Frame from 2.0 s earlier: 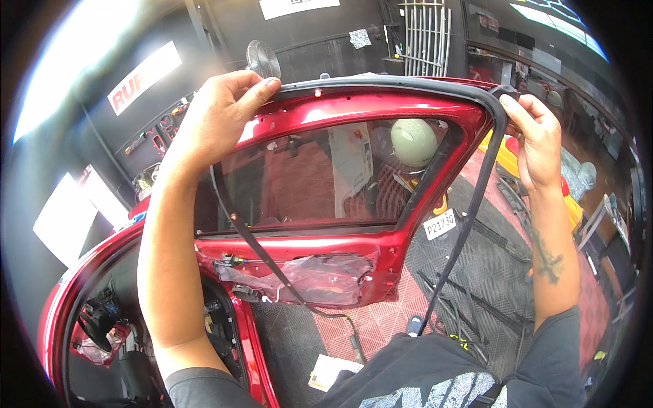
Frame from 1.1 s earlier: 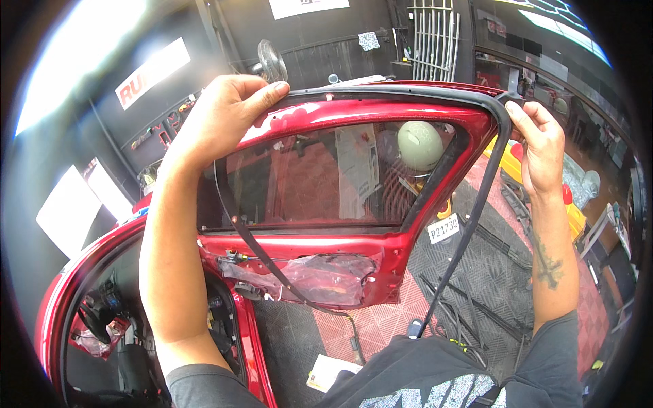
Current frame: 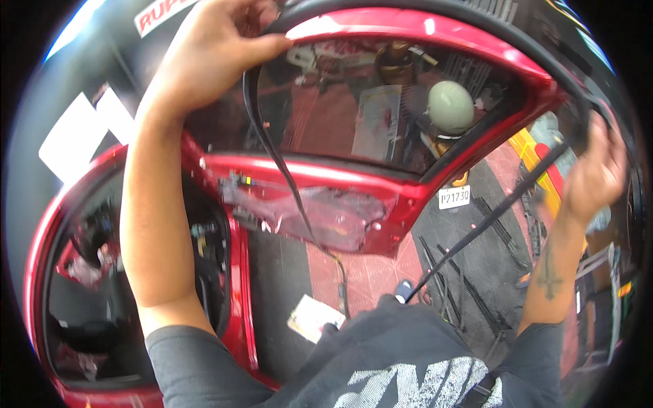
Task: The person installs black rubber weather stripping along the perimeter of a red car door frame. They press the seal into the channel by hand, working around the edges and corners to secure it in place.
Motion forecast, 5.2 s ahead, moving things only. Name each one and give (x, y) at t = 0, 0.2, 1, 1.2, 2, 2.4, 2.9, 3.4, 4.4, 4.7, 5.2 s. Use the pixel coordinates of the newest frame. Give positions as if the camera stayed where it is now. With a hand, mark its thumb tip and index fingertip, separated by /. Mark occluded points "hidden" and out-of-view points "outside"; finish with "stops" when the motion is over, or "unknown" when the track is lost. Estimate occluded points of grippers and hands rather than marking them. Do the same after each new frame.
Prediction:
black rubber weather strip: (480, 20) (390, 100) (325, 224) (299, 310) (420, 379) outside outside hidden hidden hidden hidden
left hand: (310, 36)/(312, 8) (268, 159)/(272, 141) (382, 307)/(381, 310) (377, 353)/(377, 355) (458, 407)/(450, 407) outside unknown
right hand: (596, 124)/(597, 109) (571, 168)/(570, 152) (344, 149)/(343, 151) (302, 232)/(303, 226) (397, 307)/(388, 302) (410, 387)/(410, 381) outside outside unknown

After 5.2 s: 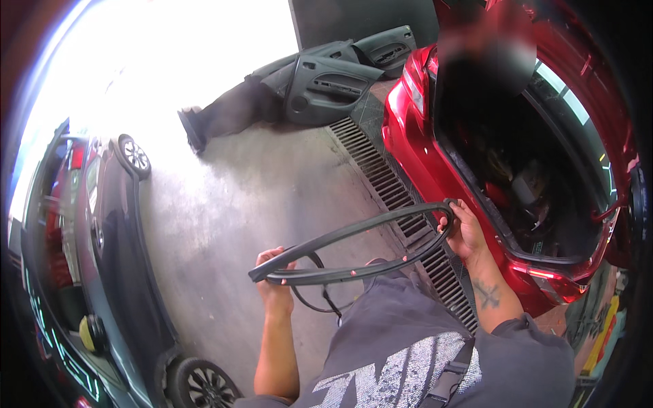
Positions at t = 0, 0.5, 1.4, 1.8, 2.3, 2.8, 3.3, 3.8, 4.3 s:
black rubber weather strip: (352, 230) (318, 85) (357, 10) outside outside (434, 15) (434, 29) (433, 37) (429, 24)
red rear car door: hidden (455, 13) (455, 13) (455, 13) (455, 13) (460, 4) (466, 10) (465, 10) (480, 26)
left hand: (281, 258)/(281, 254) (265, 84)/(270, 89) outside/(325, 2) outside outside outside outside (446, 5)/(448, 2) (466, 17)/(470, 12)
right hand: (452, 202)/(452, 202) (380, 77)/(381, 78) (390, 37)/(389, 37) (415, 12)/(415, 12) (455, 2)/(456, 3) (434, 19)/(436, 18) (433, 32)/(435, 34) (430, 39)/(432, 41) (428, 31)/(431, 32)

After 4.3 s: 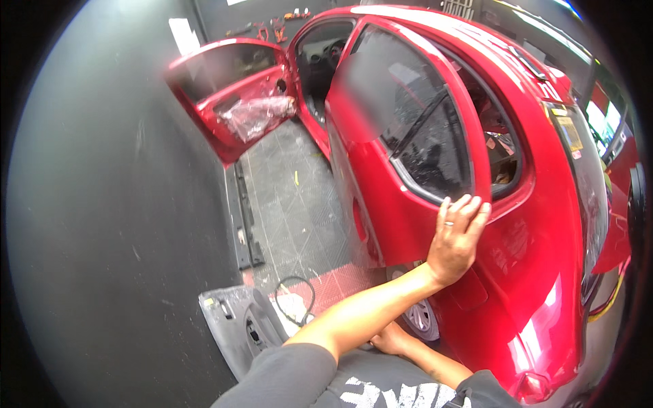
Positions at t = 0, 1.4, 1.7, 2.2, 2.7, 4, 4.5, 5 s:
black rubber weather strip: (301, 301) (238, 132) (237, 91) (210, 78) (192, 54) (192, 64) stops
red rear car door: (393, 163) (439, 172) (439, 172) (439, 172) (439, 172) hidden hidden hidden
left hand: (472, 232)/(486, 207) (229, 129)/(232, 128) (231, 84)/(232, 85) (185, 73)/(185, 72) (168, 70)/(167, 71) (165, 80)/(165, 77) stops
right hand: (363, 332)/(358, 319) (237, 121)/(236, 122) (236, 79)/(238, 79) (240, 90)/(239, 86) (220, 37)/(222, 38) (218, 56)/(218, 50) (219, 57)/(222, 52) (218, 55)/(224, 50)

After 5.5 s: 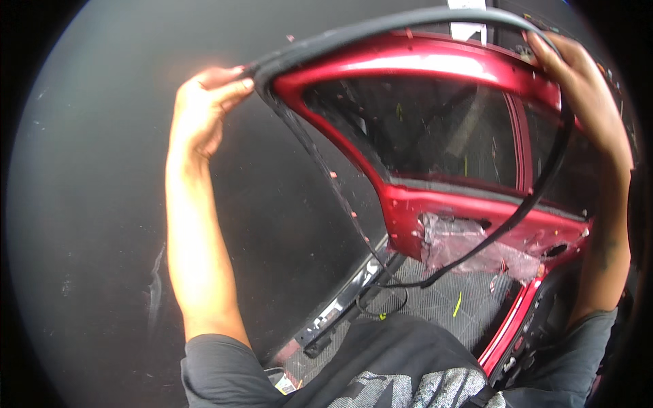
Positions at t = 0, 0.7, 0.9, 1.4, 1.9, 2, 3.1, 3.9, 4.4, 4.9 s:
black rubber weather strip: (393, 22) (412, 23) (420, 36) (420, 19) (420, 31) (419, 33) (369, 9) outside (444, 28) (453, 24)
left hand: (249, 78)/(245, 70) (253, 80)/(249, 61) (250, 81)/(249, 62) (282, 71)/(277, 35) (295, 130)/(279, 120) (290, 124)/(265, 106) (284, 71)/(283, 51) (274, 63)/(277, 52) (284, 77)/(290, 63) (350, 42)/(356, 18)
right hand: (538, 52)/(538, 55) (528, 58)/(528, 68) (526, 79)/(526, 86) (535, 47)/(535, 87) (534, 61)/(533, 79) (524, 59)/(525, 66) outside outside/(527, 12) (520, 55)/(526, 69) (513, 41)/(515, 73)

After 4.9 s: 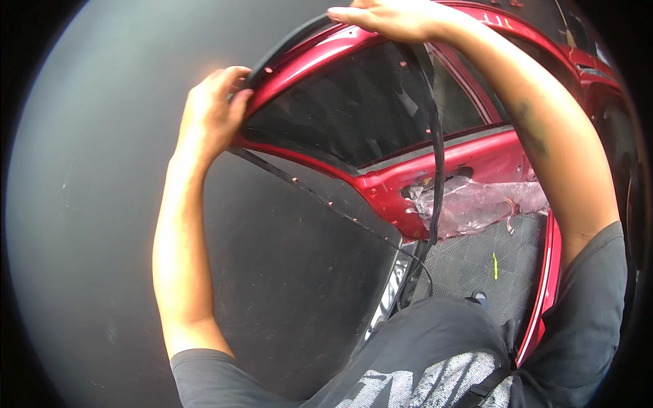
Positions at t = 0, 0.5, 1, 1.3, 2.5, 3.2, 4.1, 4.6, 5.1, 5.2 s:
black rubber weather strip: (296, 37) (283, 27) (304, 38) (314, 43) (355, 25) (396, 37) (433, 11) (460, 20) (485, 9) (485, 11)
left hand: (248, 89)/(245, 71) (235, 84)/(240, 70) (268, 83)/(267, 66) (278, 82)/(279, 72) (335, 44)/(338, 31) (344, 56)/(347, 36) (406, 24)/(415, 12) (403, 32)/(417, 17) (467, 17)/(475, 5) (465, 18)/(474, 8)
right hand: (332, 15)/(367, 31) (319, 0)/(336, 18) (337, 22)/(367, 27) (345, 27)/(369, 28) (402, 13)/(370, 17) (453, 82)/(440, 37) (474, 20)/(451, 8) (506, 51)/(489, 15) (505, 17)/(492, 8) (506, 21)/(493, 12)

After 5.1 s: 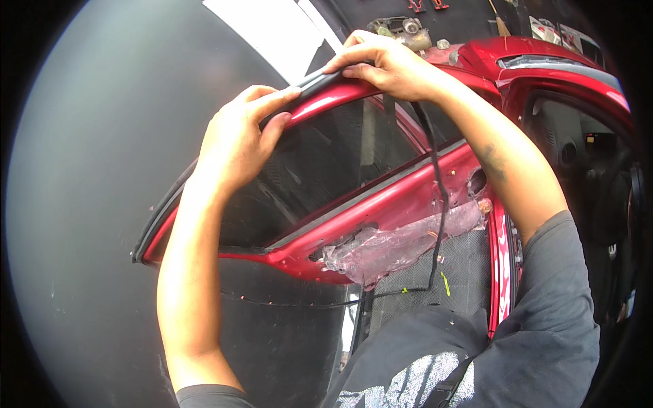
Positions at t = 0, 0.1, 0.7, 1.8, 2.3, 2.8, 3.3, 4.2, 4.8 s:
black rubber weather strip: (314, 84) (315, 86) (316, 84) (362, 102) (383, 63) (382, 80) (383, 64) (405, 67) (418, 71)
left hand: (283, 115)/(295, 90) (283, 115)/(296, 92) (285, 114)/(296, 94) (299, 124)/(302, 95) (344, 85)/(348, 67) (342, 104)/(351, 80) (353, 78)/(348, 73) (347, 71)/(343, 75) (353, 74)/(350, 74)
right hand: (349, 74)/(330, 71) (353, 79)/(332, 76) (360, 71)/(335, 73) (409, 151)/(407, 131) (425, 53)/(417, 51) (432, 85)/(416, 74) (421, 56)/(407, 53) (458, 76)/(440, 66) (467, 76)/(458, 66)

